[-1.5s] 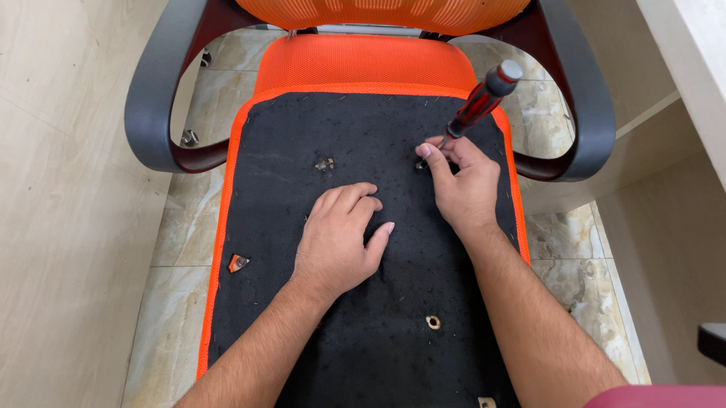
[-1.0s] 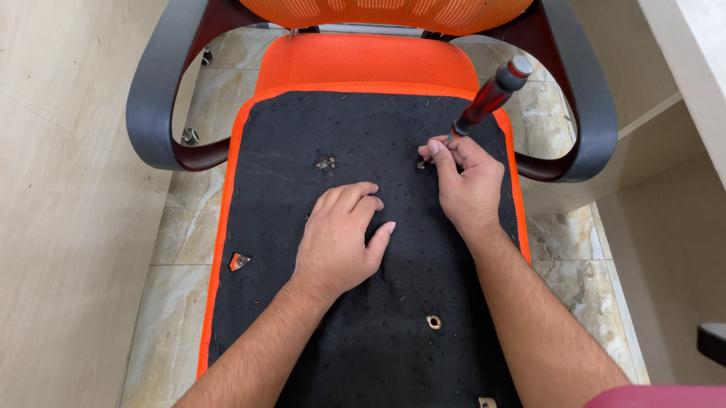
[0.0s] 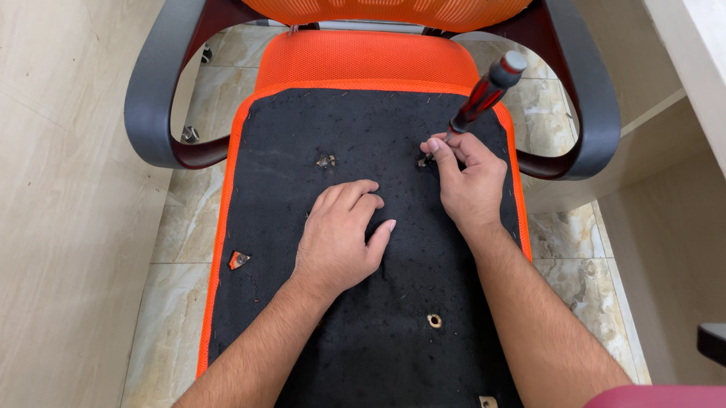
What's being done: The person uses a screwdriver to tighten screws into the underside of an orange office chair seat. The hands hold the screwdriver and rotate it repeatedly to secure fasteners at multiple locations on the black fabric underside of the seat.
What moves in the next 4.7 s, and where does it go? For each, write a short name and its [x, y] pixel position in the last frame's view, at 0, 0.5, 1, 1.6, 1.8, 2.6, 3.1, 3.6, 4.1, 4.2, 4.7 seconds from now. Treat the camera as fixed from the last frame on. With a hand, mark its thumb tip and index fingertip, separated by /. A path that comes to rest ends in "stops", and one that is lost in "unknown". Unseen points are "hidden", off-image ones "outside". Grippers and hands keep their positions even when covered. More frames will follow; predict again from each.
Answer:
red and black screwdriver: [473, 108] [477, 112] [481, 110] [477, 116] [470, 115] [476, 119] [482, 125] [481, 120] [492, 144] [497, 152] [461, 181]
dark metal screw: [422, 162] [423, 162] [423, 162] [422, 162] [421, 164] [421, 163] [421, 162] [422, 163] [422, 157] [422, 153] [392, 222]
left hand: [390, 225]/[378, 204] [391, 225]/[378, 204] [390, 225]/[379, 204] [389, 225]/[378, 205] [390, 225]/[377, 205] [389, 224]/[378, 204] [389, 224]/[377, 204] [389, 224]/[378, 204] [388, 223]/[377, 203] [388, 223]/[377, 202] [375, 218]/[368, 199]
right hand: [434, 140]/[434, 145] [433, 141]/[433, 143] [440, 137]/[436, 140] [435, 142]/[433, 143] [435, 142]/[433, 142] [437, 141]/[435, 143] [442, 141]/[438, 141] [440, 142]/[440, 143] [445, 145]/[462, 133] [448, 148]/[469, 134] [416, 200]/[436, 173]

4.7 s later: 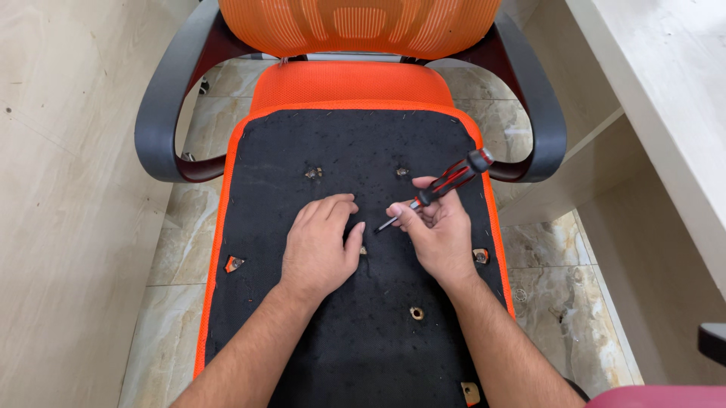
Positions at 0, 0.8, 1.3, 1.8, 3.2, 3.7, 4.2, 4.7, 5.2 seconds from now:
red and black screwdriver: [438, 190] [426, 210] [427, 210] [426, 210] [426, 209] [424, 204] [427, 208] [427, 210] [416, 206]
dark metal screw: [377, 231] [363, 246] [361, 246] [361, 244] [361, 244] [360, 242] [362, 243] [363, 242] [368, 238]
left hand: [360, 227]/[353, 209] [363, 260]/[360, 242] [360, 256]/[358, 240] [358, 256]/[359, 239] [357, 256]/[358, 239] [356, 255]/[357, 238] [357, 255]/[358, 238] [361, 252]/[359, 237] [371, 242]/[366, 235]
right hand: [398, 209]/[416, 184] [394, 226]/[409, 211] [396, 226]/[408, 209] [420, 217]/[407, 202] [416, 216]/[411, 205] [415, 213]/[408, 203] [414, 214]/[410, 205] [411, 219]/[409, 206] [409, 213]/[414, 191]

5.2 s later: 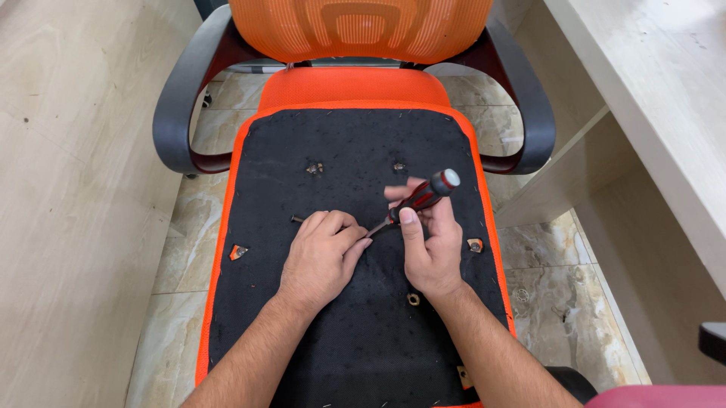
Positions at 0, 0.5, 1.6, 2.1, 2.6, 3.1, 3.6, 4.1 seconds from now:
red and black screwdriver: [412, 204] [404, 213] [395, 216] [392, 205] [397, 205] [390, 191] stops
left hand: [369, 241]/[364, 235] [364, 240]/[363, 230] [372, 240]/[365, 231] [368, 235]/[365, 226] stops
right hand: [405, 210]/[410, 189] [382, 226]/[381, 202] [373, 232]/[381, 218] [381, 226]/[382, 204] [388, 223]/[384, 204] [402, 201]/[432, 149] [374, 200]/[383, 187] [381, 208]/[378, 196]

